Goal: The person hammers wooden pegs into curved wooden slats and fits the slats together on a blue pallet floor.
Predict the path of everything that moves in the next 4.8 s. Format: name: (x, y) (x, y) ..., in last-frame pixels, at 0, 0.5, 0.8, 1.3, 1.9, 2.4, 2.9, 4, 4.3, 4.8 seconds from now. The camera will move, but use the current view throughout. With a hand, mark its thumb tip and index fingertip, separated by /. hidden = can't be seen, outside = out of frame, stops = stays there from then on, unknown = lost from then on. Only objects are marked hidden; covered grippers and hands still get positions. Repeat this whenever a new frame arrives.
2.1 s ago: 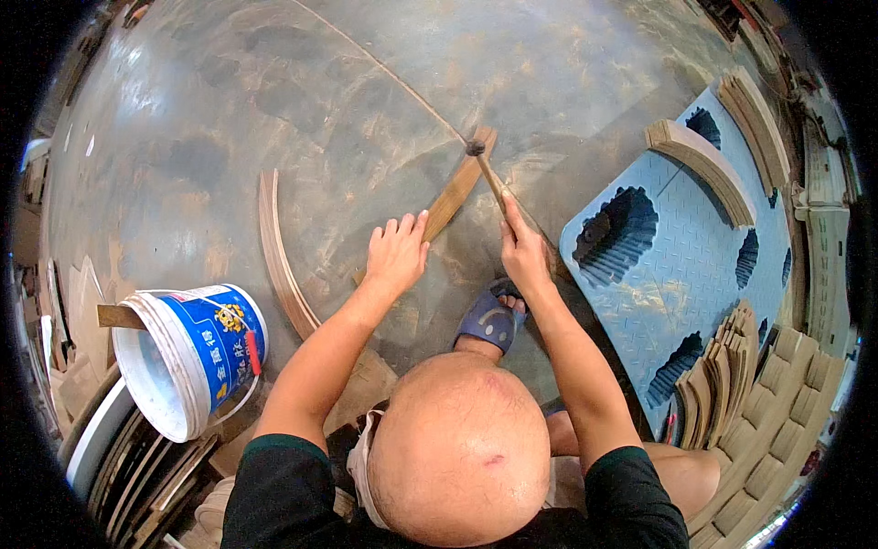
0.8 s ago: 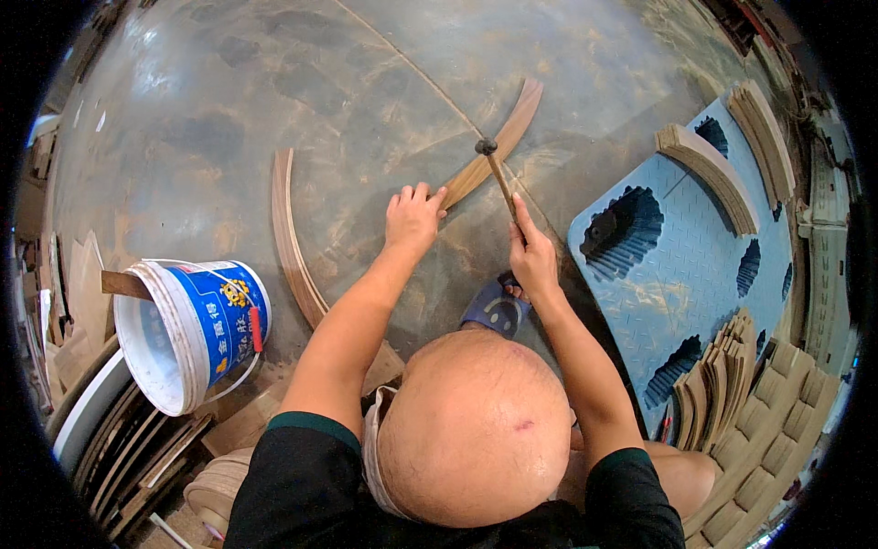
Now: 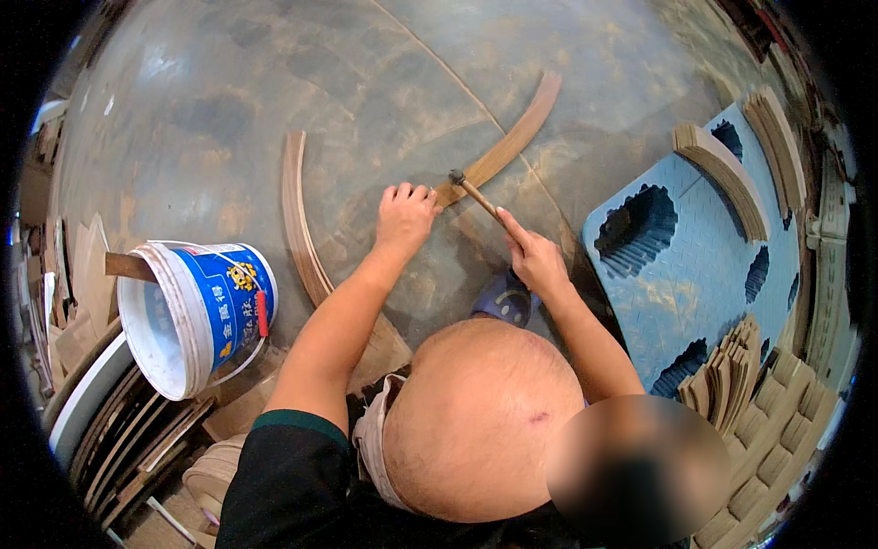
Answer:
wooden-handled hammer: (483, 202) (482, 195) (483, 194) (480, 192) (477, 195) (483, 195) (526, 187) (532, 184) (519, 190) (499, 191)
curved wooden slat: (491, 161) (495, 156) (496, 155) (492, 157) (491, 160) (495, 157) (489, 176) (423, 141) (421, 181) (417, 187)
left hand: (437, 209)/(432, 193) (437, 206)/(433, 191) (437, 206)/(433, 191) (434, 208)/(428, 195) (434, 207)/(432, 193) (436, 204)/(433, 191) (456, 238)/(444, 225) (412, 161)/(412, 132) (426, 196)/(434, 165) (418, 194)/(448, 170)
right hand: (510, 240)/(500, 206) (507, 234)/(500, 202) (507, 234)/(501, 200) (508, 233)/(500, 200) (509, 235)/(500, 204) (511, 236)/(503, 203) (531, 230)/(539, 200) (534, 234)/(545, 201) (524, 238)/(532, 205) (516, 232)/(515, 198)

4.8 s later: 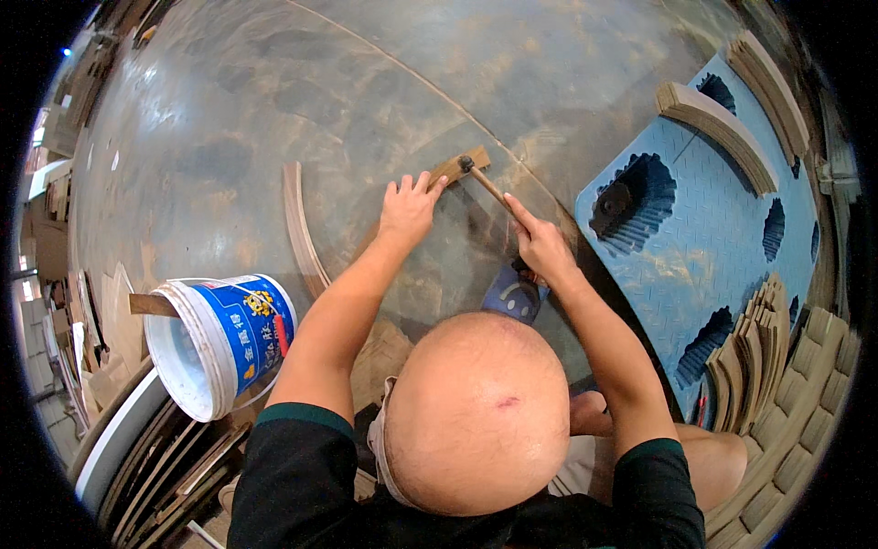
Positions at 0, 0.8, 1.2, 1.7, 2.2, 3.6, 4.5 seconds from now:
wooden-handled hammer: (491, 188) (491, 187) (492, 187) (495, 172) (607, 118) (679, 309) (678, 315)
curved wooden slat: (414, 198) (415, 193) (415, 194) (412, 194) (411, 194) (723, 84) (733, 124)
left hand: (417, 204)/(441, 176) (421, 206)/(442, 176) (422, 207)/(440, 177) (424, 206)/(437, 175) (455, 199)/(458, 166) (678, 59)/(686, 43) (702, 102)/(708, 90)
right hand: (515, 226)/(508, 192) (517, 227)/(508, 193) (515, 224)/(508, 191) (516, 215)/(512, 180) (625, 185)/(626, 134) (671, 350)/(685, 323) (668, 356)/(680, 332)

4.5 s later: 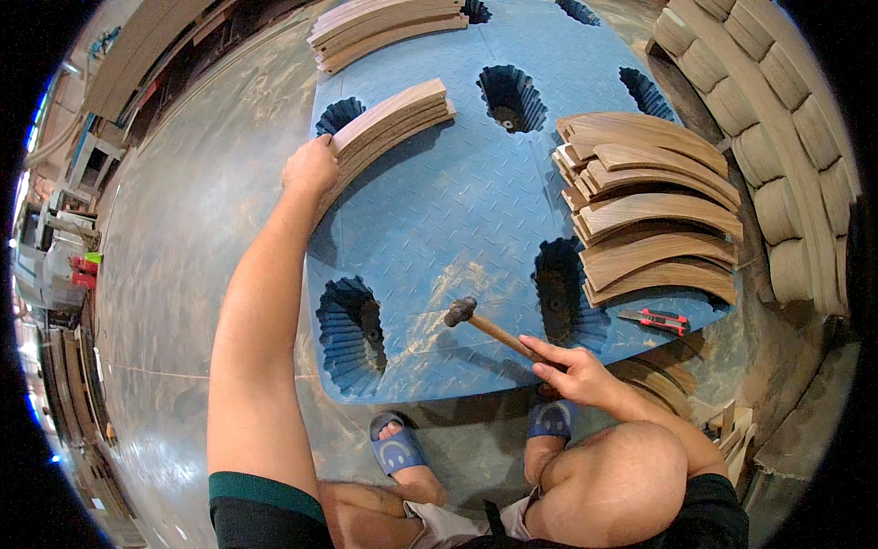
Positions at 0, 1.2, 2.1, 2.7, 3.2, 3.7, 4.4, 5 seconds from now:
wooden-handled hammer: (499, 334) (501, 348) (497, 374) (511, 321) (516, 252) (512, 265) (448, 344) (486, 283)
curved wooden slat: (373, 117) (343, 136) stops
curved wooden slat: (661, 206) (685, 206) (422, 263) (398, 340) stops
left hand: (330, 160)/(327, 139) (622, 239)/(634, 206) (318, 335)/(334, 307) (339, 377)/(343, 359) (380, 375)/(375, 344) stops
right hand: (534, 369)/(522, 337) (521, 372)/(505, 338) (548, 387)/(521, 367) (556, 357)/(539, 319) (536, 278)/(529, 250) (535, 295)/(524, 265) (518, 351)/(469, 349) (536, 312)/(506, 290)

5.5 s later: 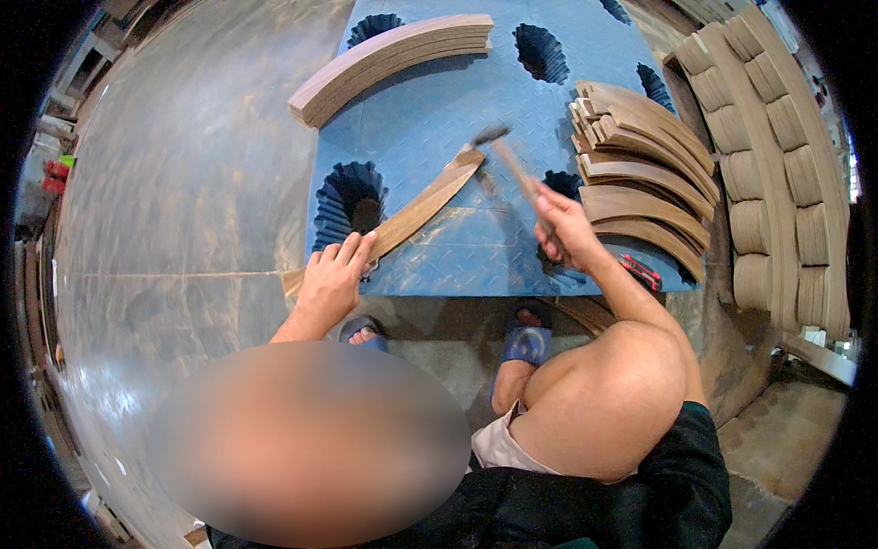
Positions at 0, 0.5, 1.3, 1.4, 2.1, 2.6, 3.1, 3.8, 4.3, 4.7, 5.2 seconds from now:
wooden-handled hammer: (516, 169) (528, 173) (494, 193) (484, 196) (530, 154) (505, 187) (513, 168) (450, 239) (519, 176) (504, 180) (488, 199)
right hand: (538, 198)/(529, 181) (545, 196)/(536, 179) (523, 215)/(512, 194) (516, 230)/(504, 201) (550, 194)/(547, 165) (535, 202)/(520, 189) (540, 196)/(529, 178) (501, 266)/(478, 249) (545, 206)/(534, 186) (527, 205)/(518, 188) (520, 230)/(506, 200)

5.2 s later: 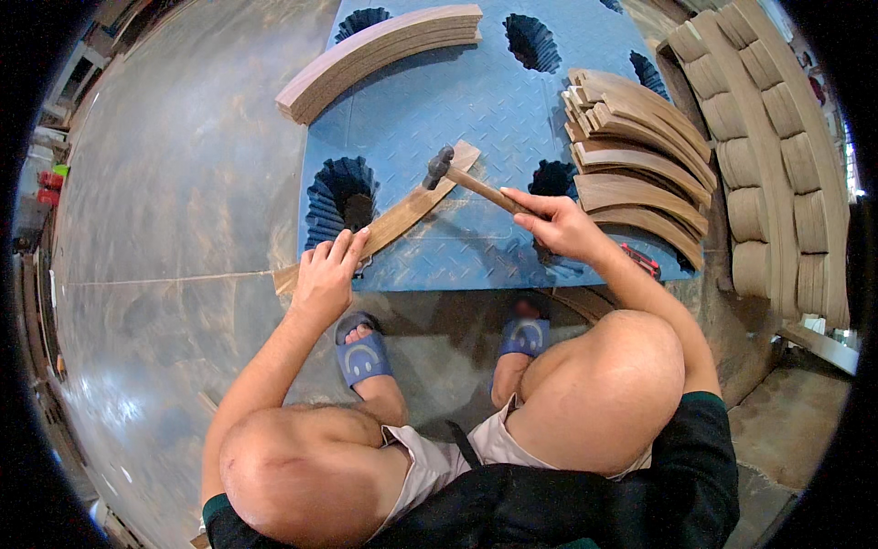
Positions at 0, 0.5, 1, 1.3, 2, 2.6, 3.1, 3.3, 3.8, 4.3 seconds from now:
wooden-handled hammer: (481, 189) (495, 178) (522, 162) (478, 204) (505, 176) (533, 163) (549, 176) (557, 183) (537, 177) (493, 167)
curved wooden slat: (387, 225) (387, 225) (389, 225) (386, 226) (380, 226) (248, 232) (355, 216) (347, 218) (364, 200) (369, 210)
left hand: (347, 269)/(362, 230) (349, 269)/(366, 230) (355, 266)/(368, 229) (350, 268)/(365, 230) (354, 263)/(360, 222) (250, 228)/(252, 225) (381, 220)/(399, 231) (409, 244)/(403, 239) (336, 237)/(339, 201) (368, 246)/(361, 215)
right hand: (515, 220)/(500, 189) (533, 221)/(514, 190) (544, 184)/(534, 165) (517, 223)/(501, 207) (532, 211)/(523, 189) (560, 198)/(549, 174) (573, 213)/(565, 186) (577, 223)/(571, 194) (559, 223)/(553, 189) (518, 205)/(509, 176)

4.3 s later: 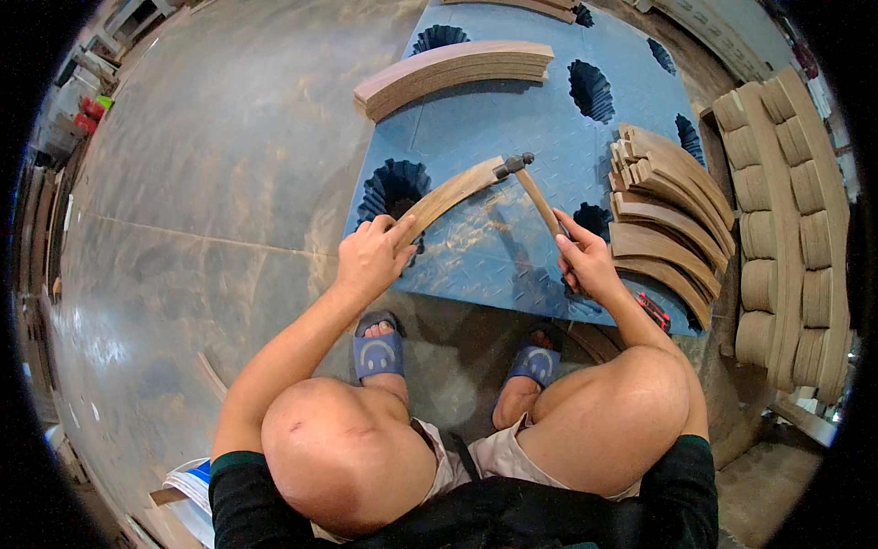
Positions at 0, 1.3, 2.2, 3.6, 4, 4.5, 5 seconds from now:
wooden-handled hammer: (539, 200) (480, 214) (543, 184) (491, 210) (461, 221) (543, 170) (474, 231)
left hand: (410, 248)/(410, 219) (412, 244)/(399, 201) (407, 256)/(404, 223) stops
right hand: (556, 239)/(551, 212) (521, 253)/(503, 225) (555, 202)/(549, 187) (524, 235)/(513, 218) (509, 260)/(483, 237) (565, 212)/(560, 184) (506, 258)/(492, 239)

